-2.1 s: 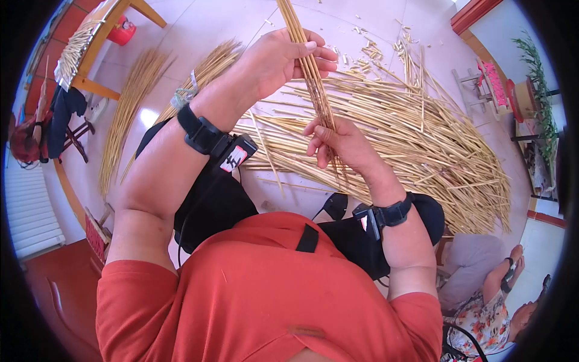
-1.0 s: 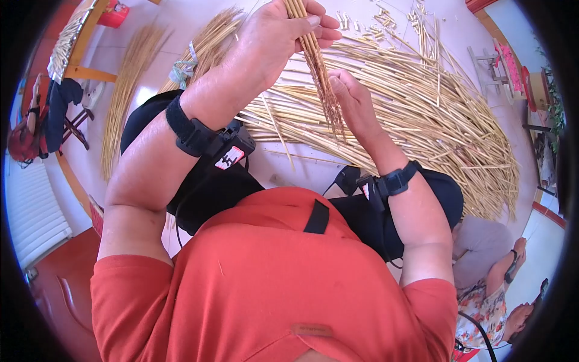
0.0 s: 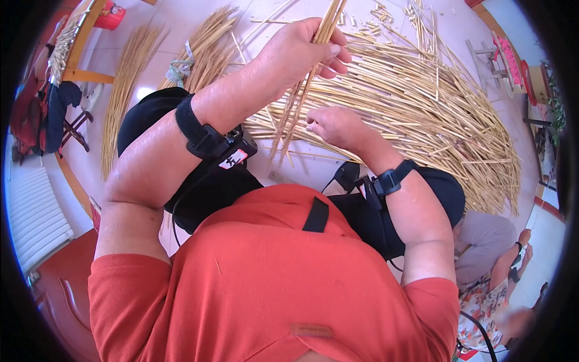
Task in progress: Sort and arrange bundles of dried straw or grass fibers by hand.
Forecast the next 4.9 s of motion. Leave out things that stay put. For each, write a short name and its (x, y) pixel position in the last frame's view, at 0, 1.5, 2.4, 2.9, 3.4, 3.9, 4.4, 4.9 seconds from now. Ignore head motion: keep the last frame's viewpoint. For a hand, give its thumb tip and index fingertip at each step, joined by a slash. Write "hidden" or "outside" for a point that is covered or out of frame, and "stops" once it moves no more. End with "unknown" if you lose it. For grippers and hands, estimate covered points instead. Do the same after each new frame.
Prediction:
small bunch of tasseled straw stalks: (322, 38) (302, 19) (310, 30) (309, 18) (315, 25) (318, 39) (336, 104) (342, 101)
left hand: (338, 44)/(343, 42) (327, 20)/(334, 24) (330, 32)/(337, 35) (332, 23)/(339, 23) (335, 31)/(341, 30) (338, 39)/(342, 38) (344, 108)/(343, 103) (350, 106)/(347, 101)
right hand: (310, 124)/(313, 120) (320, 133)/(323, 129) (312, 84)/(303, 102) (328, 64)/(304, 84) (326, 69)/(303, 89) (326, 78)/(305, 98) (319, 97)/(311, 98) (309, 118)/(309, 116)

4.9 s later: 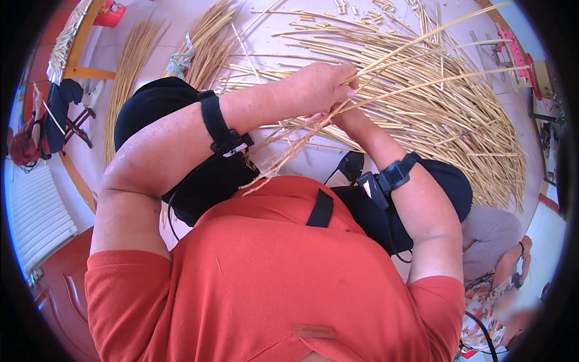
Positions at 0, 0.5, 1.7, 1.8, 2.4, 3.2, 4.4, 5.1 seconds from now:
small bunch of tasseled straw stalks: (344, 87) (319, 11) (338, 90) (344, 97) (309, 73) (317, 66) (278, 53) (323, 78)
left hand: (352, 91)/(348, 87) (341, 15)/(351, 25) (342, 102)/(340, 106) (347, 110)/(348, 111) (315, 87)/(324, 82) (311, 92)/(327, 73) (289, 54)/(298, 55) (318, 84)/(324, 91)
right hand: (310, 105)/(310, 103) (330, 75)/(328, 87) (321, 96)/(309, 96) (319, 106)/(304, 110) (327, 108)/(320, 114) (337, 45)/(301, 48) (353, 45)/(348, 52) (333, 54)/(329, 62)

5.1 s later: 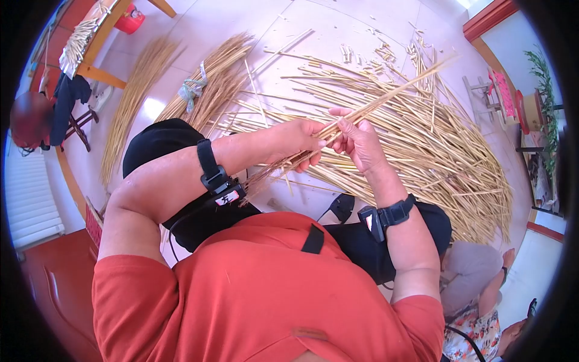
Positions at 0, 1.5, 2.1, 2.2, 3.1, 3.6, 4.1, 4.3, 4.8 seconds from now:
small bunch of tasseled straw stalks: (330, 133) (345, 139) (337, 144) (336, 145) (325, 148) (323, 147) (304, 164) (312, 157) (320, 130)
left hand: (326, 138)/(330, 144) (342, 144)/(360, 139) (338, 155)/(347, 149) (338, 153)/(348, 146) (325, 152)/(333, 150) (323, 152)/(333, 149) (304, 166)/(305, 162) (308, 160)/(310, 158) (315, 129)/(324, 126)
right hand: (341, 113)/(336, 118) (355, 108)/(344, 114) (346, 117)/(329, 118) (344, 117)/(327, 119) (315, 145)/(311, 151) (308, 164)/(310, 163) (315, 183)/(314, 176) (315, 178)/(317, 175) (319, 151)/(323, 131)

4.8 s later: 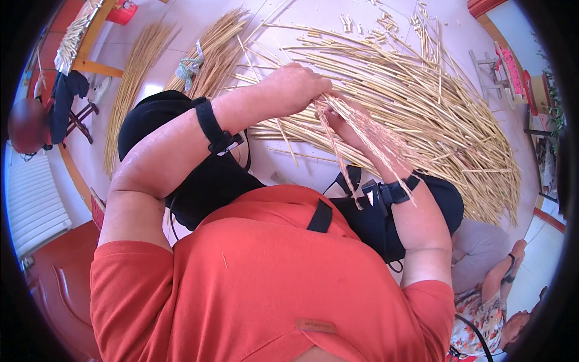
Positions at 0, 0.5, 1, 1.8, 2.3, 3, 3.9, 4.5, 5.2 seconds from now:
small bunch of tasseled straw stalks: (318, 92) (315, 93) (312, 75) (308, 95) (319, 64) outside (298, 12) (309, 14) (316, 60)
left hand: (313, 92)/(323, 89) (313, 94)/(323, 91) (312, 72)/(318, 69) (308, 90)/(314, 90) (320, 65)/(328, 64) outside (320, 20)/(327, 22) (316, 21)/(312, 16) (331, 73)/(323, 74)
right hand: (319, 114)/(322, 93) (317, 105)/(328, 77) (314, 114)/(316, 97) (314, 158)/(314, 142) (320, 160)/(320, 148) (319, 158)/(322, 147) (324, 117)/(321, 101) (325, 143)/(325, 132) (328, 145)/(328, 136)

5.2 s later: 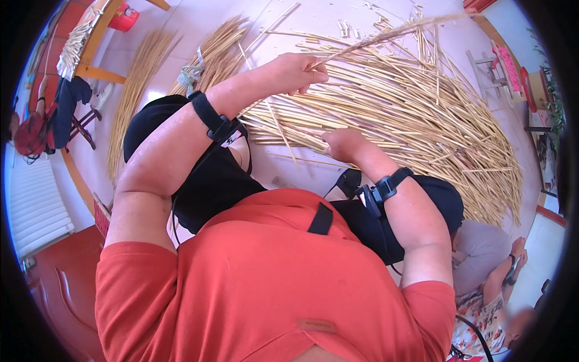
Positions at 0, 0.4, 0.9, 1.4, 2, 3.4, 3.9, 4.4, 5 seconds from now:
small bunch of tasseled straw stalks: (312, 65) (320, 77) (312, 112) (319, 110) (328, 116) (328, 121) (340, 119) (399, 119) (357, 251)
left hand: (327, 77)/(320, 79) (335, 82)/(324, 84) (313, 120)/(311, 111) (318, 118)/(318, 110) (327, 122)/(331, 113) (327, 128)/(330, 119) (330, 124)/(340, 116) (385, 175)/(400, 145) (341, 238)/(384, 231)

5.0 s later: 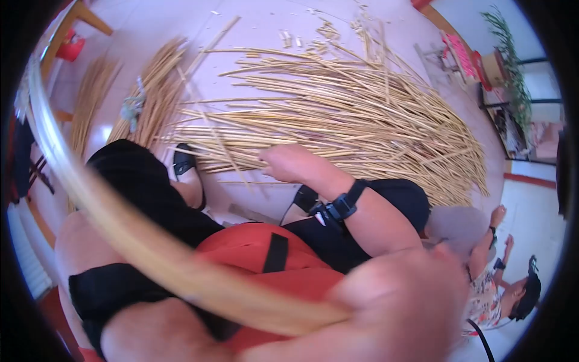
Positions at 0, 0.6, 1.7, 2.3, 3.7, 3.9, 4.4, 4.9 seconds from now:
small bunch of tasseled straw stalks: (335, 317) (256, 113) (268, 121) (277, 113) (261, 119) (261, 120) (265, 122) (260, 124)
left hand: (316, 305)/(359, 295) (261, 127)/(266, 131) (288, 119)/(292, 121) (287, 115)/(290, 123) (272, 123)/(273, 134) (271, 120)/(276, 129) (275, 123)/(275, 133) (269, 124)/(274, 130)
right hand: (275, 171)/(273, 159) (308, 94)/(300, 76) (296, 96)/(294, 99) (312, 91)/(307, 91) (283, 102)/(277, 105) (295, 96)/(287, 100) (287, 106)/(280, 107) (288, 104)/(282, 105)

